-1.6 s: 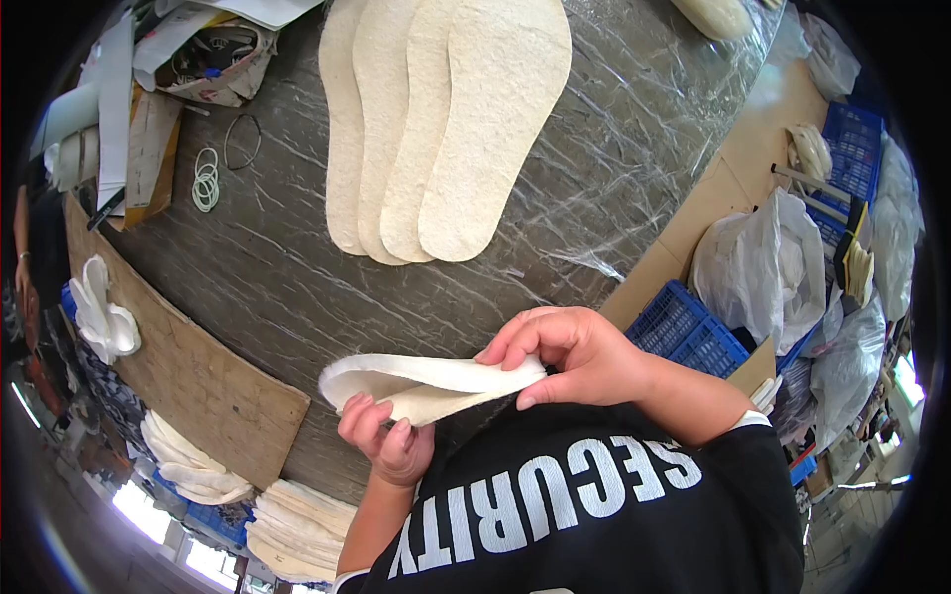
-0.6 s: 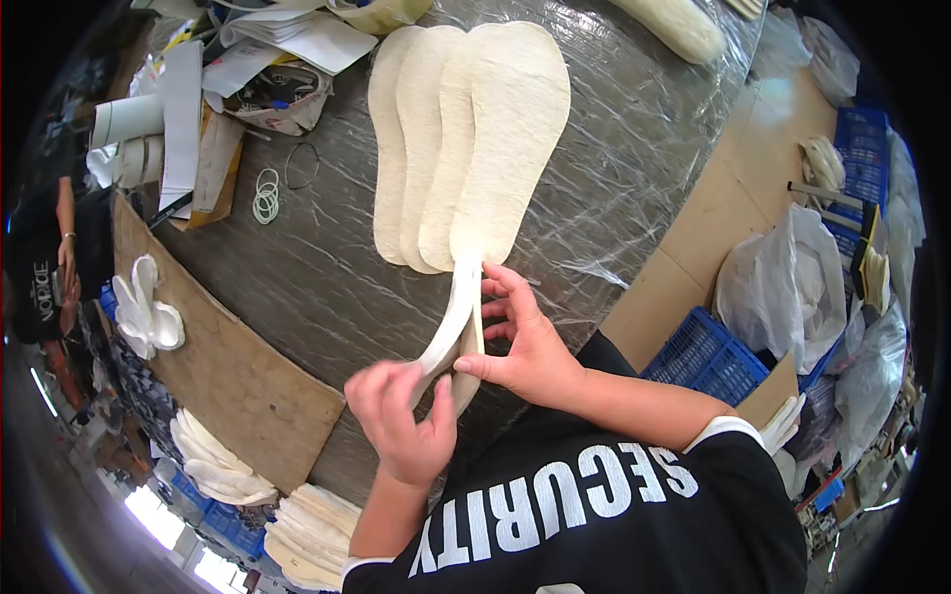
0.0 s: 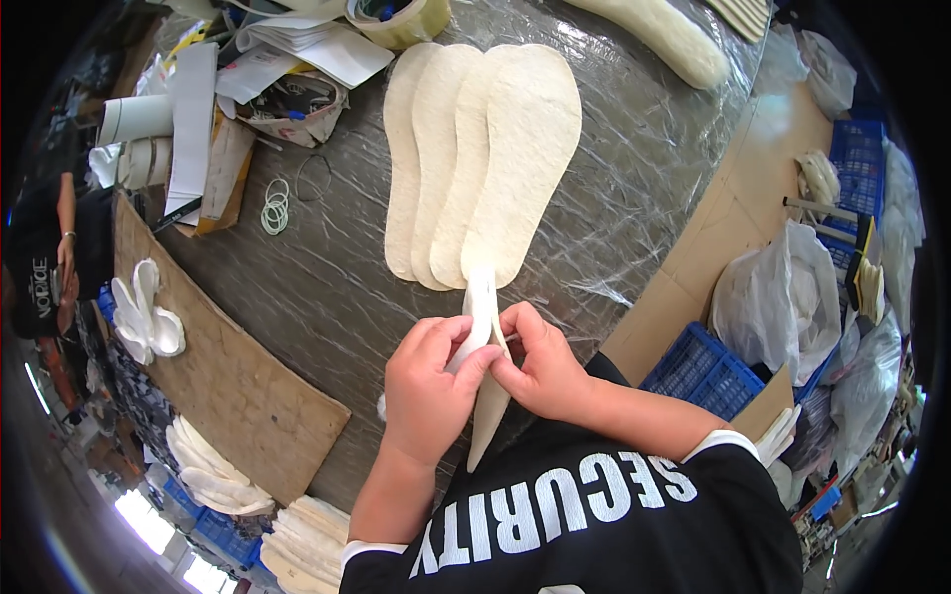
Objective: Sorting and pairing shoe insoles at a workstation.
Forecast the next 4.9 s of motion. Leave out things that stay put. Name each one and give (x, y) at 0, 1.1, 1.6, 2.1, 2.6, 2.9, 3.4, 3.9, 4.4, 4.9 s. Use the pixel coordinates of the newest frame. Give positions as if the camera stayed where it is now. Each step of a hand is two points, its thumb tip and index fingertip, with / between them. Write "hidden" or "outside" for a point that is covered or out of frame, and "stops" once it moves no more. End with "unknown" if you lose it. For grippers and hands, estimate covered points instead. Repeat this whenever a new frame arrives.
cream felt insole with white fleece layer: (483, 353) (492, 367) (476, 393) (483, 389) (494, 392) (475, 394) (471, 388) (471, 384) (468, 369) (457, 370)
left hand: (486, 354)/(468, 325) (489, 361)/(477, 353) (485, 358)/(465, 347) (471, 333)/(474, 339) (488, 349)/(484, 347) (482, 354)/(477, 338) (477, 364)/(478, 333) (478, 364)/(477, 328) (466, 379)/(453, 348) (441, 384)/(437, 377)
right hand: (487, 357)/(499, 334) (508, 366)/(515, 351) (495, 389)/(501, 375) (511, 365)/(517, 358) (502, 372)/(505, 361) (493, 385)/(496, 376) (489, 364)/(499, 371) (488, 357)/(496, 365) (493, 371)/(498, 349) (486, 366)/(477, 342)

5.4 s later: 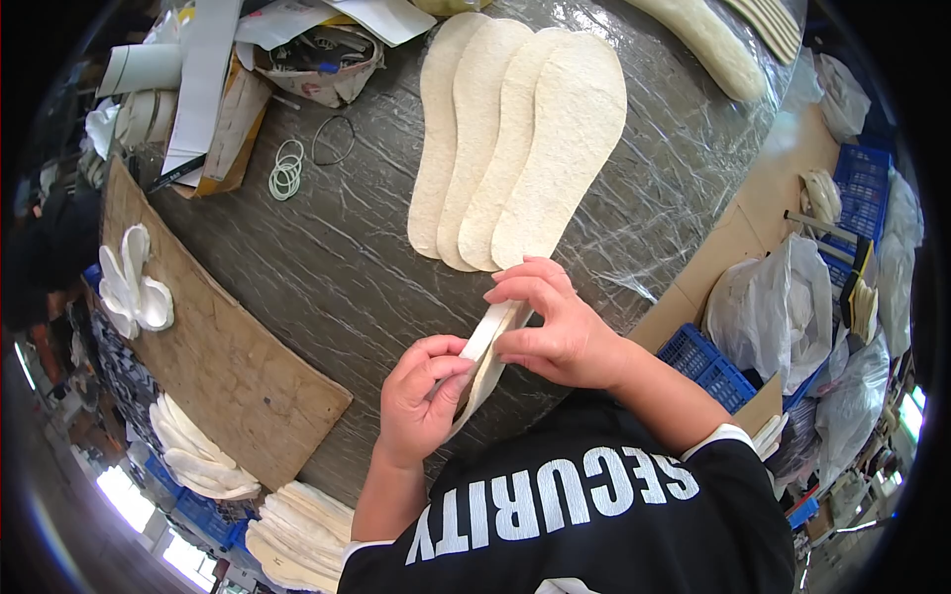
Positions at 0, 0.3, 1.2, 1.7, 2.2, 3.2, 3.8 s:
cream felt insole with white fleece layer: (481, 353) (483, 358) (486, 361) (484, 355) (510, 372) (528, 395) (530, 397)
left hand: (470, 377)/(469, 363) (469, 378)/(463, 369) (475, 390)/(469, 377) (486, 388)/(467, 372) (503, 392)/(489, 385) (533, 415)/(526, 409) (521, 384)/(515, 381)
right hand: (511, 356)/(509, 347) (510, 360)/(511, 357) (505, 364)/(502, 343) (541, 356)/(549, 337) (555, 368)/(545, 345) (537, 358)/(550, 354) (562, 393)/(559, 357)

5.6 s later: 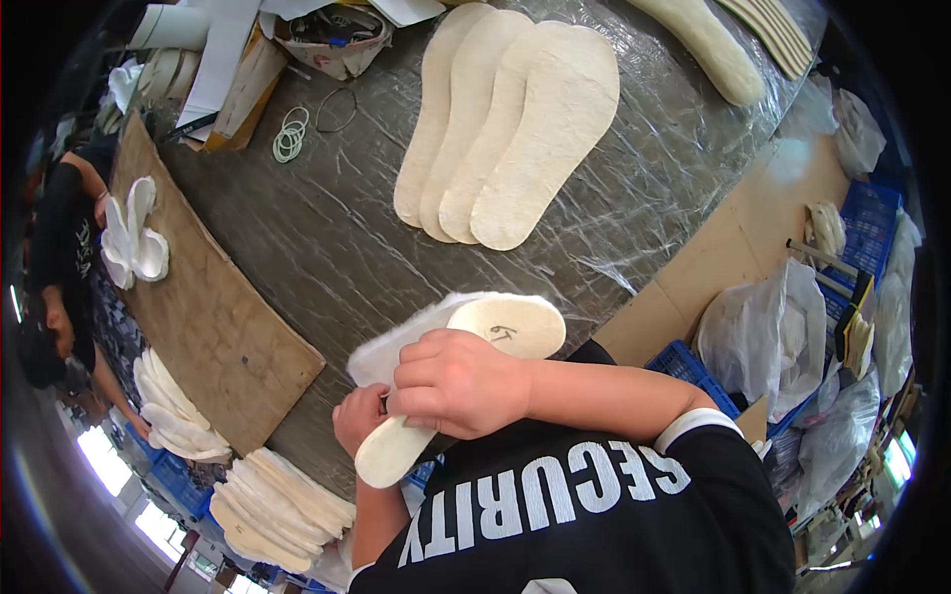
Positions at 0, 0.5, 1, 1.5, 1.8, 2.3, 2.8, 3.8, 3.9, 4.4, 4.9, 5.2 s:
cream felt insole with white fleece layer: (453, 349) (446, 368) (456, 376) (448, 374) (451, 371) (455, 370) (455, 368) (445, 375) (448, 373) (450, 377) (448, 372) (450, 364)
left hand: (415, 405)/(393, 394) (449, 369)/(441, 334) (469, 381)/(468, 347) (495, 402)/(470, 344) (494, 402)/(455, 343) (474, 403)/(464, 354) (475, 401)/(465, 351) (455, 393)/(464, 353) (449, 396)/(459, 357) (440, 399)/(448, 365) (440, 399)/(440, 364) (446, 388)/(446, 356)
right hand: (413, 427)/(399, 413) (502, 391)/(458, 328) (489, 375)/(483, 343) (487, 399)/(489, 337) (508, 387)/(498, 317) (515, 388)/(503, 314) (511, 396)/(500, 315) (497, 395)/(476, 338) (500, 396)/(480, 338) (500, 397)/(477, 342) (503, 392)/(465, 335) (517, 387)/(472, 328)

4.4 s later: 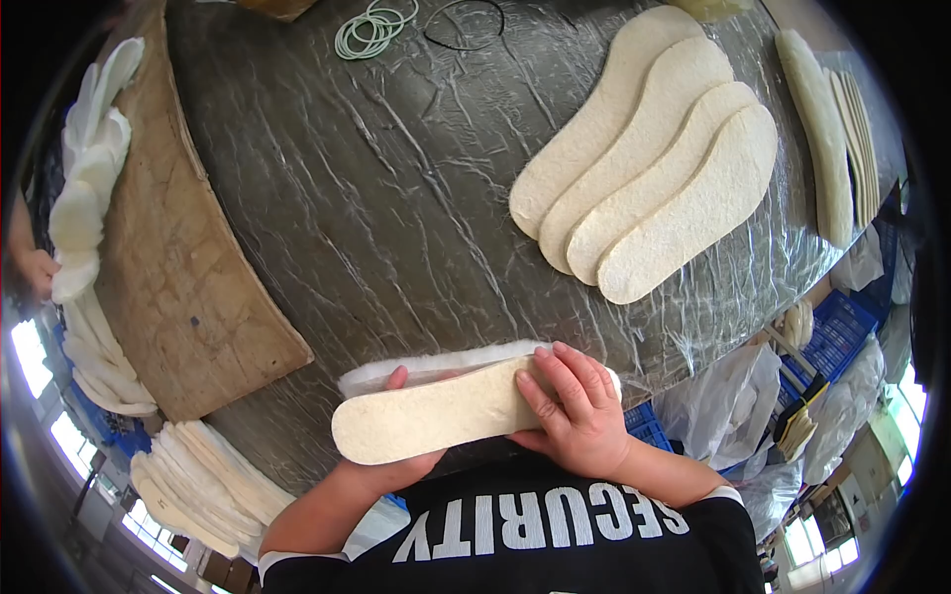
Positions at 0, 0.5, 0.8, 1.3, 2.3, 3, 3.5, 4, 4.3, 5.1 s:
cream felt insole with white fleece layer: (468, 404) (468, 398) (472, 389) (462, 375) (471, 371) (497, 369) (484, 385) (471, 379) (469, 386) (480, 389)
left hand: (446, 423)/(467, 387) (445, 423)/(456, 383) (455, 412)/(468, 377) (459, 401)/(461, 358) (416, 375)/(375, 333) (425, 363)/(422, 344) (421, 363)/(416, 341) (396, 351)/(418, 351) (388, 354)/(406, 355) (405, 358)/(432, 358)
right hand: (521, 437)/(521, 379) (525, 433)/(515, 370) (539, 429)/(525, 363) (492, 404)/(458, 356) (499, 402)/(469, 364) (514, 407)/(475, 363) (475, 420)/(430, 383) (477, 451)/(451, 360) (475, 444)/(438, 363) (482, 426)/(450, 350)

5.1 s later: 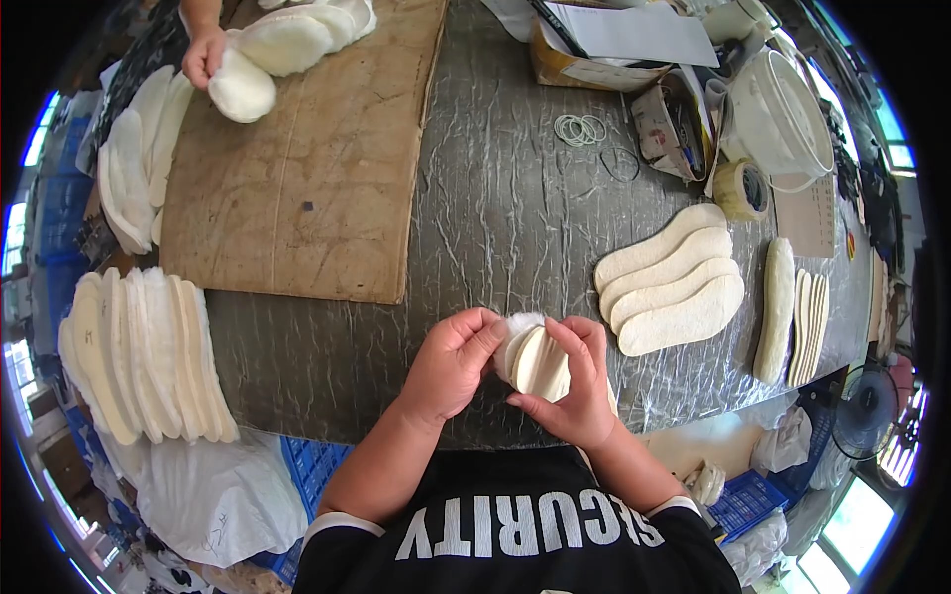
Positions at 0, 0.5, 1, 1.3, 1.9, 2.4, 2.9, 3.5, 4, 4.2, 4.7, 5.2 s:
cream felt insole with white fleece layer: (538, 364) (537, 366) (538, 375) (547, 377) (553, 380) (544, 387) (520, 388) (532, 396) (524, 452) (522, 449) (513, 430) (514, 330)
left hand: (496, 323)/(509, 333) (503, 330)/(514, 343) (505, 342)/(510, 354) (509, 401)/(496, 348) (461, 385)/(451, 397) (464, 422)/(452, 397) (408, 406)/(389, 374) (395, 351)/(391, 322) (471, 420)/(482, 404) (471, 420)/(478, 404) (448, 410)/(446, 401) (445, 370)/(436, 366)
right hand: (511, 402)/(547, 322) (508, 404)/(545, 325) (503, 401)/(541, 333) (494, 397)/(538, 353) (475, 428)/(469, 421) (472, 434)/(485, 417) (511, 416)/(516, 376) (491, 404)/(484, 400) (477, 389)/(479, 401) (474, 383)/(476, 395) (503, 361)/(471, 390) (591, 360)/(513, 354)

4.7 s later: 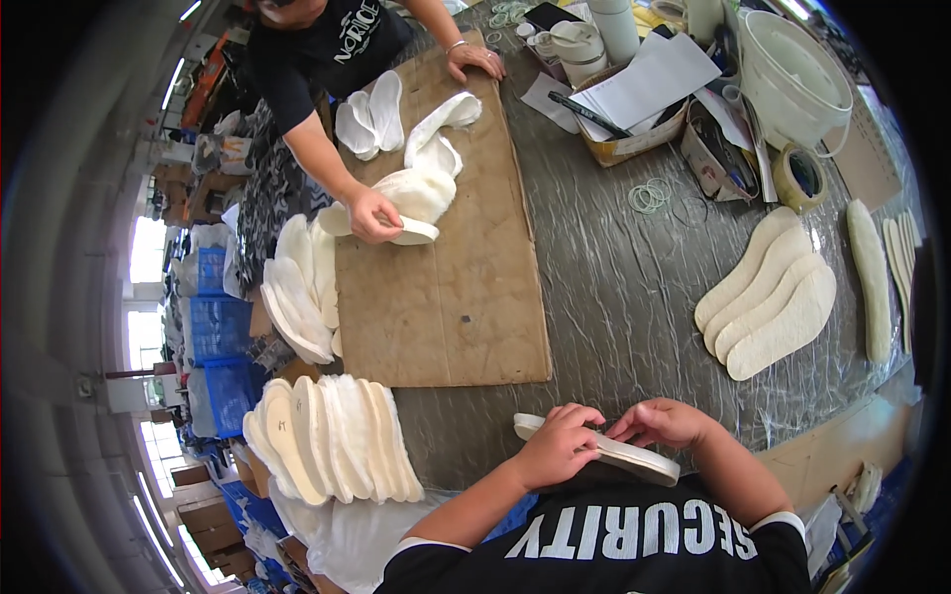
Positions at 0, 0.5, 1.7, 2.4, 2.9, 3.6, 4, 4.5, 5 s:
cream felt insole with white fleece layer: (606, 450) (615, 413) (622, 405) (624, 395) (624, 388) (616, 364) (607, 366) stops
white fleece-lined insole: hidden hidden hidden hidden hidden hidden hidden (296, 186) (274, 210)
left hand: (595, 454)/(592, 447) (591, 423)/(584, 421) (591, 407)/(581, 404) (593, 405)/(583, 401) (594, 398)/(584, 395) (589, 376)/(582, 376) (522, 308)/(500, 297) (304, 233)/(280, 235) (270, 231)/(267, 231)
right hand: (635, 408)/(614, 436) (706, 392)/(646, 400) (682, 433)/(656, 420) (682, 423)/(649, 415) (684, 420)/(647, 412) (807, 396)/(691, 378) (792, 543)/(682, 550) (795, 435)/(695, 358) (686, 374)/(668, 358)

